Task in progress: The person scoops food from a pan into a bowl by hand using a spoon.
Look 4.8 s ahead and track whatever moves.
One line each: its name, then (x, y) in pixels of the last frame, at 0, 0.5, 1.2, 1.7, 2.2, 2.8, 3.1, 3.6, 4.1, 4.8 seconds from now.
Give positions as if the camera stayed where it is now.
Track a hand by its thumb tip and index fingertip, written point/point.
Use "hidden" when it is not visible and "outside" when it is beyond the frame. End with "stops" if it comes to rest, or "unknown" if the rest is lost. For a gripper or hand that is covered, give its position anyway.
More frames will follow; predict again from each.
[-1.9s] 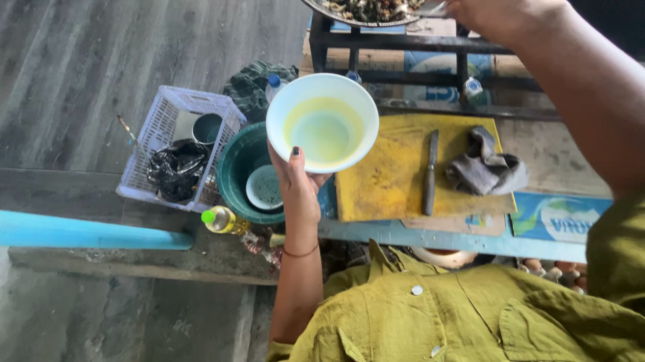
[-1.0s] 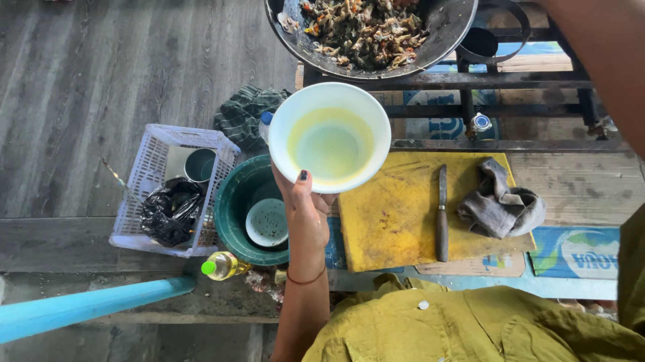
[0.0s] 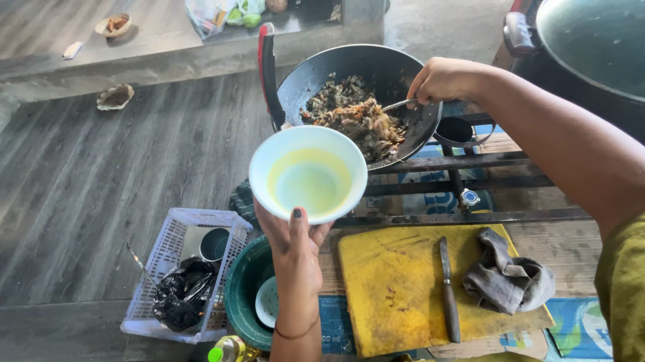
white plastic bowl: (308, 175) (297, 153) (286, 152) (281, 152) (279, 159) (319, 202) (359, 215) (371, 200) (374, 195) (377, 194)
metal spoon: (391, 108) (379, 88) (372, 102) (380, 86) (402, 87) (408, 120) (403, 121) (405, 129) (405, 133) (397, 155)
left hand: (298, 209)/(259, 183) (287, 184)/(247, 168) (281, 185)/(237, 171) (278, 184)/(233, 173) (276, 191)/(232, 176) (296, 233)/(274, 204) (331, 233)/(321, 209) (345, 217)/(337, 196) (350, 211)/(338, 189) (355, 218)/(338, 190)
right hand: (425, 102)/(410, 103) (425, 82)/(413, 77) (396, 99)/(383, 100) (410, 82)/(399, 79) (431, 78)/(428, 79) (430, 111)/(418, 107) (423, 112)/(410, 109) (431, 124)/(417, 119) (434, 127)/(422, 123) (459, 151)/(438, 147)

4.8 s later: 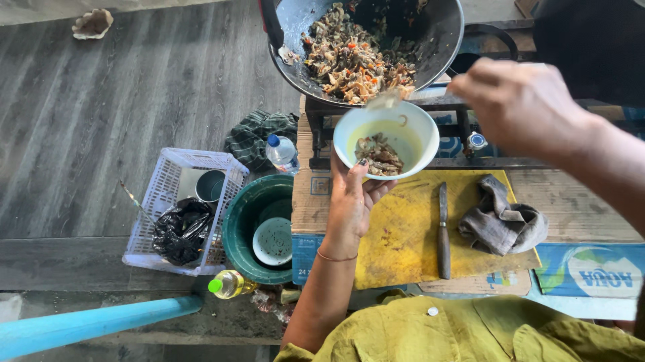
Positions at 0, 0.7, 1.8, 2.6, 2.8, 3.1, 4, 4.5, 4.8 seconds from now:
white plastic bowl: (386, 140) (381, 145) (390, 141) (397, 143) (397, 145) (396, 149) (374, 153) (379, 151) (373, 150)
metal spoon: (411, 96) (429, 7) (430, 59) (425, 97) (419, 118) (431, 86) (390, 79) (379, 77) (375, 80)
left hand: (363, 165)/(344, 135) (360, 167)/(342, 139) (368, 163)/(353, 138) (370, 163)/(356, 137) (373, 168)/(355, 139) (372, 172)/(358, 143) (350, 173)/(335, 147) (354, 171)/(341, 145) (348, 171)/(335, 145)
right hand: (480, 90)/(457, 85) (468, 3)/(464, 1) (463, 43)/(448, 44) (479, 96)/(456, 89) (488, 110)/(462, 105) (497, 83)/(473, 71) (416, 78)/(393, 74) (425, 77)/(396, 70) (422, 77)/(402, 73)

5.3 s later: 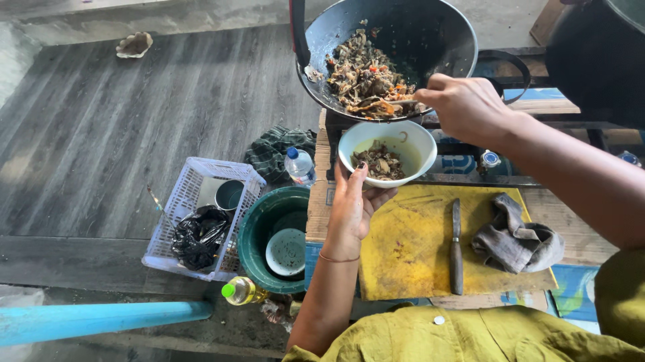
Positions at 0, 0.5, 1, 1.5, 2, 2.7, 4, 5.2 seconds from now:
white plastic bowl: (387, 153) (393, 151) (392, 153) (391, 154) (395, 155) (406, 154) (401, 154) (400, 157)
metal spoon: (401, 102) (405, 108) (426, 92) (422, 95) (428, 99) (435, 125) (418, 102) (407, 88)
left hand: (361, 168)/(351, 148) (365, 163)/(358, 145) (367, 171)/(359, 150) (366, 173)/(357, 149) (370, 172)/(364, 151) (378, 171)/(374, 149) (369, 168)/(374, 153) (365, 169)/(380, 159)
right hand: (440, 107)/(414, 96) (453, 114)/(429, 103) (484, 105)/(463, 95) (462, 99)/(445, 97) (480, 96)/(453, 93) (493, 128)/(468, 119) (463, 103)/(435, 96) (470, 101)/(443, 81)

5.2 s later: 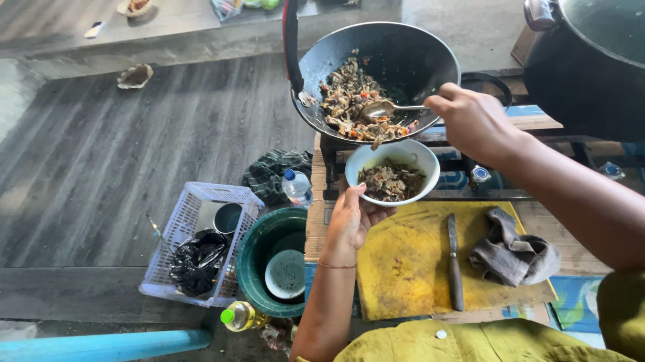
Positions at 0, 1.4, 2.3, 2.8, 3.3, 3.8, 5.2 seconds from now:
white plastic bowl: (392, 172) (374, 179) (327, 157) (346, 110) (355, 100) (317, 126) (297, 126)
metal spoon: (395, 108) (410, 77) (392, 102) (401, 45) (393, 47) (377, 30) (366, 81)
left hand: (359, 185)/(373, 175) (339, 193)/(344, 172) (293, 182)/(289, 159) (324, 132)/(300, 112) (330, 126)/(309, 104) (293, 158)/(282, 135) (267, 157)/(280, 148)
right hand: (455, 118)/(428, 100) (459, 85)/(442, 77) (421, 99)/(408, 96) (447, 40)/(434, 43) (445, 45)/(433, 42) (427, 40)/(417, 34) (394, 74)/(370, 74)

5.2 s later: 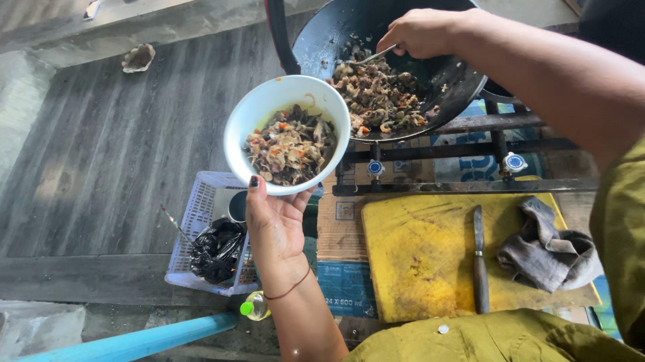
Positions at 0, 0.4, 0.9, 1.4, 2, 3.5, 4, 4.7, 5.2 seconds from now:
white plastic bowl: (287, 135) (287, 136) (292, 135) (301, 133) (303, 143) (321, 134) (334, 107) (320, 122) (316, 129)
metal spoon: (373, 57) (389, 44) (391, 64) (404, 41) (406, 69) (431, 69) (393, 28) (447, 51) (426, 77)
left hand: (252, 179)/(271, 159) (258, 181)/(271, 157) (262, 181)/(273, 157) (263, 179)/(284, 157) (262, 184)/(282, 164) (303, 179)/(313, 162) (313, 150)/(325, 137) (291, 164)/(309, 150) (292, 169)/(308, 156)
right hand: (408, 47)/(378, 49) (437, 27)/(402, 30) (423, 50)/(396, 52) (465, 31)/(429, 25) (429, 55)/(412, 57) (462, 59)/(454, 56) (465, 35)/(456, 39) (492, 46)/(483, 43) (463, 68)/(442, 66)

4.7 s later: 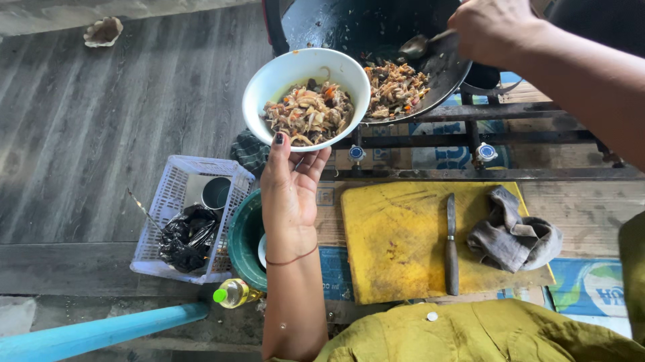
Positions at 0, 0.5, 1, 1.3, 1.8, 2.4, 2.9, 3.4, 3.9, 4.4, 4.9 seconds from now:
white plastic bowl: (306, 100) (302, 106) (302, 103) (320, 93) (347, 79) (310, 108) (291, 121) (298, 137) (295, 139) (287, 141) (292, 137)
metal spoon: (429, 41) (409, 66) (411, 50) (416, 9) (385, 51) outside (445, 42) (400, 9) (372, 28) (343, 3) (400, 34)
left hand: (277, 139)/(294, 129) (278, 145)/(293, 134) (281, 140)/(294, 133) (300, 133)/(310, 125) (321, 120)/(332, 111) (278, 150)/(290, 136) (259, 168)/(273, 151) (265, 182)/(280, 166) (263, 183)/(278, 169) (255, 184)/(270, 168) (261, 179)/(277, 162)
right hand: (470, 39)/(463, 36) (444, 58)/(424, 55) (450, 46)/(436, 39) (463, 9)/(447, 5) (445, 48)/(430, 34) (467, 2)/outside (498, 41)/(478, 29) (456, 19)/(450, 14) (416, 14)/(404, 18) (386, 12)/(373, 7) (449, 33)/(436, 29)

